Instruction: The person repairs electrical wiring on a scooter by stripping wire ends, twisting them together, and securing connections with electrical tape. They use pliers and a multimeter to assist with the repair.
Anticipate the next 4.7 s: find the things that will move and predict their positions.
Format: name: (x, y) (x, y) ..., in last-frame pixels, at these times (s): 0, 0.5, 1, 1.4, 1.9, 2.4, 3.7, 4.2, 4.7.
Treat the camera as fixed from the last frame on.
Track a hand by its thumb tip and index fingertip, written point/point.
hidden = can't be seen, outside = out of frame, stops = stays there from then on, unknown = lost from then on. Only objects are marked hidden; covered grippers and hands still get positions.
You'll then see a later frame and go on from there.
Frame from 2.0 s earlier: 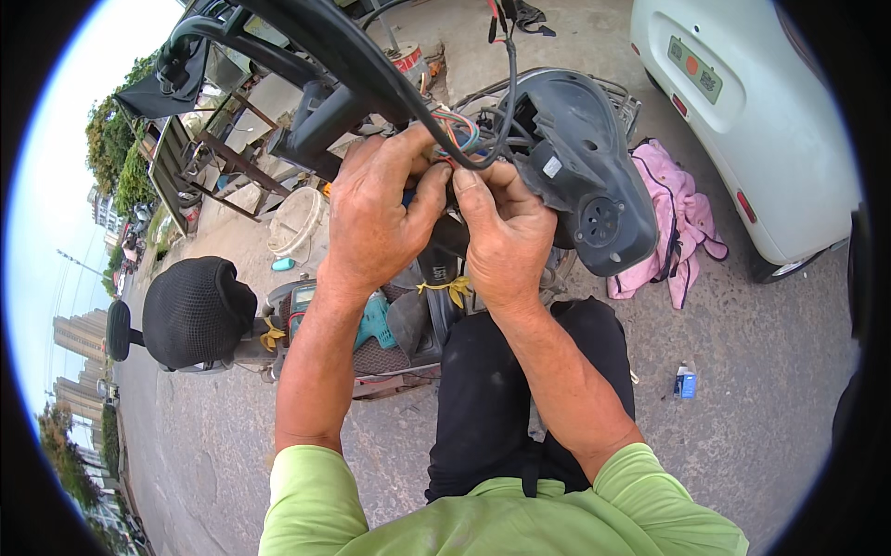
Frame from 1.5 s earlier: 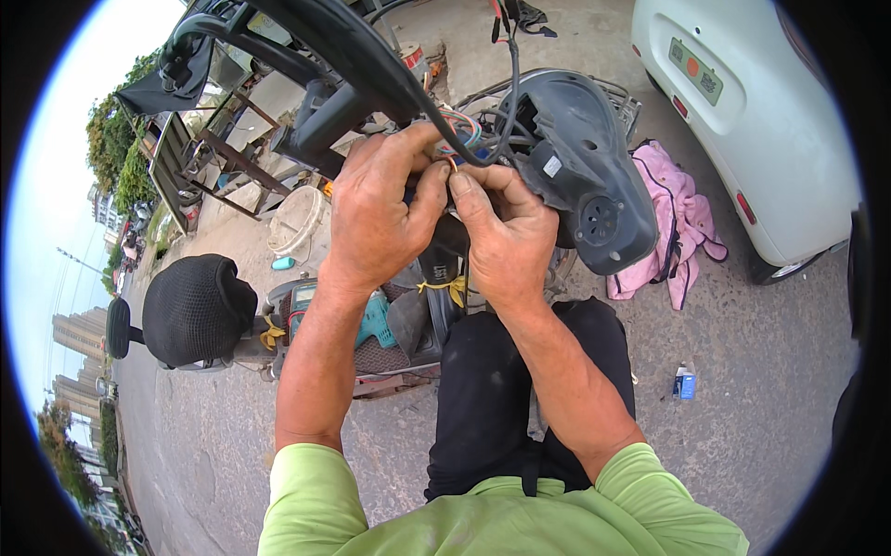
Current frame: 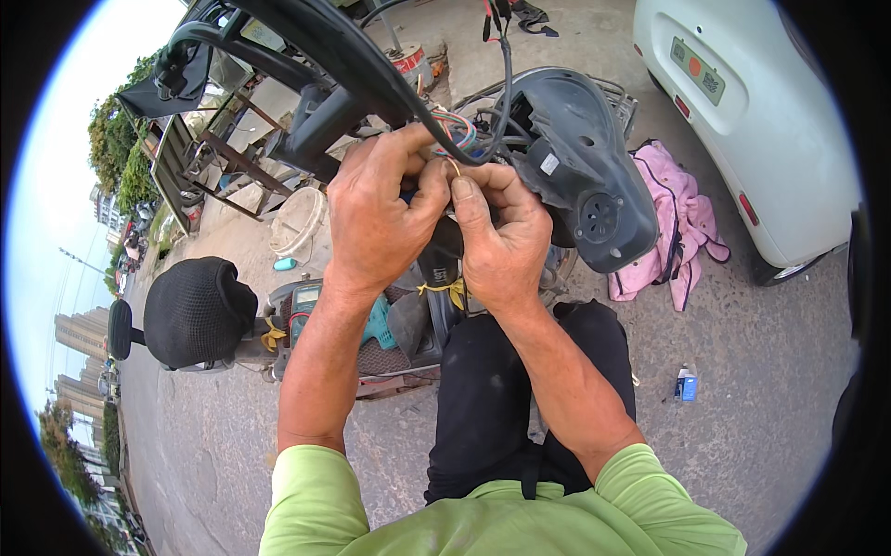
awl with reddish-brown handle: hidden hidden hidden hidden hidden hidden (486, 414) (482, 419) (463, 414)
left hand: (434, 163)/(431, 133) (429, 159)/(431, 132) (423, 160)/(424, 132) (426, 163)/(433, 134) (424, 163)/(432, 134) (431, 162)/(434, 135) (439, 442)/(440, 440) (478, 429)/(479, 429) (473, 384)/(471, 374)

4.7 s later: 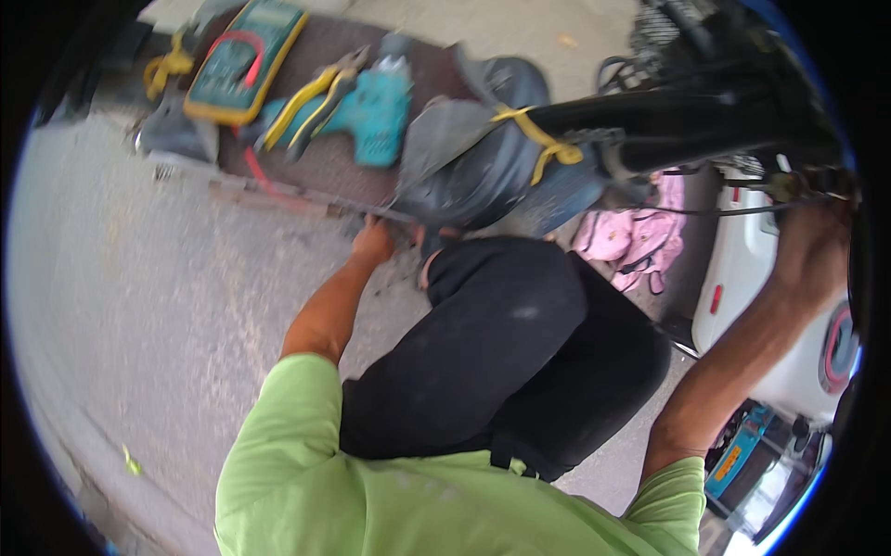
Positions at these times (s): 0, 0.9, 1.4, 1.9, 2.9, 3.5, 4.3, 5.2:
awl with reddish-brown handle: (379, 283) (354, 258) (847, 332) hidden hidden hidden hidden hidden
black cable with red and yellow wire ends: hidden (827, 240) (835, 266) (847, 259) (839, 236) (833, 256) (833, 301) (833, 291)
left hand: (384, 238)/(384, 224) (344, 273)/(335, 258) (778, 290)/(787, 233) unknown

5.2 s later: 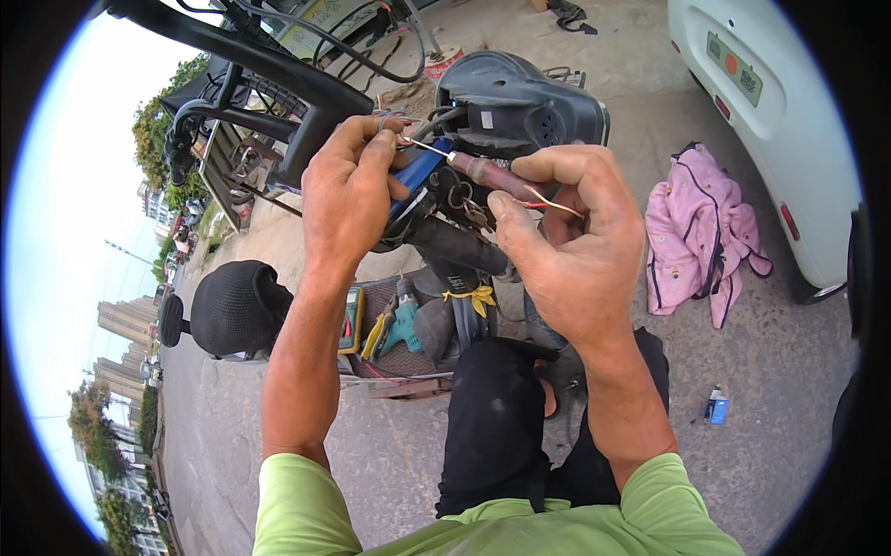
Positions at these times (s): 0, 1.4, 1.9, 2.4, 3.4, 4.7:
awl with reddish-brown handle: (480, 171) (465, 165) (464, 168) (461, 166) (448, 172) (437, 166)
black cable with red and yellow wire ends: (551, 206) (525, 196) (523, 198) (520, 198) (499, 220) (485, 207)
right hand: (508, 203)/(527, 177) (486, 197)/(501, 170) (482, 193)/(501, 166) (477, 197)/(496, 172) (451, 188)/(468, 174) (436, 181)/(445, 161)

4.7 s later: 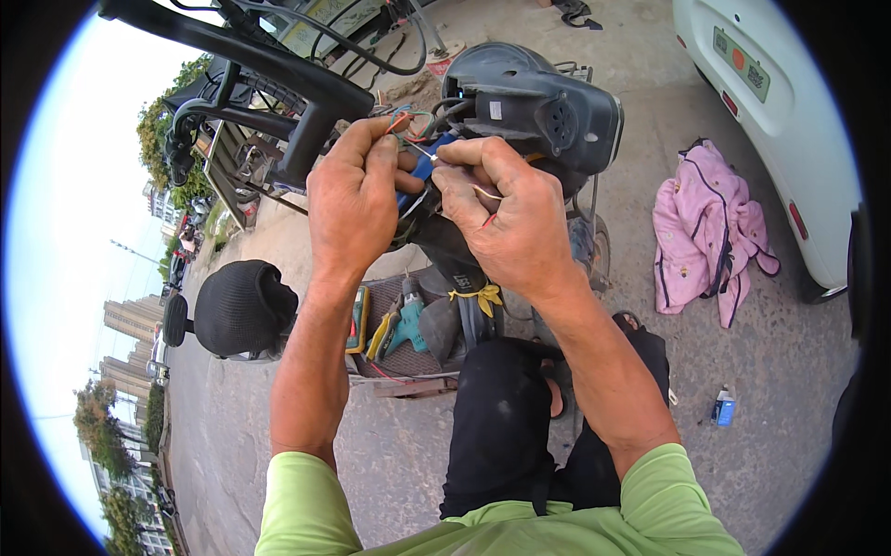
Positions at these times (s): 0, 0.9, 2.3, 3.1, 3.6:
awl with reddish-brown handle: (440, 164) (460, 165) (481, 140) stops
black cable with red and yellow wire ends: (490, 206) (520, 209) (460, 201) (454, 191) (463, 156)
left hand: (386, 140)/(402, 127) (391, 154)/(391, 119) (441, 211)/(442, 178) (413, 187)/(426, 184) (406, 148)/(396, 107)
right hand: (438, 179)/(448, 159) (516, 220)/(495, 171) (481, 194)/(463, 201) (468, 195)/(467, 194) (474, 167)/(471, 144)

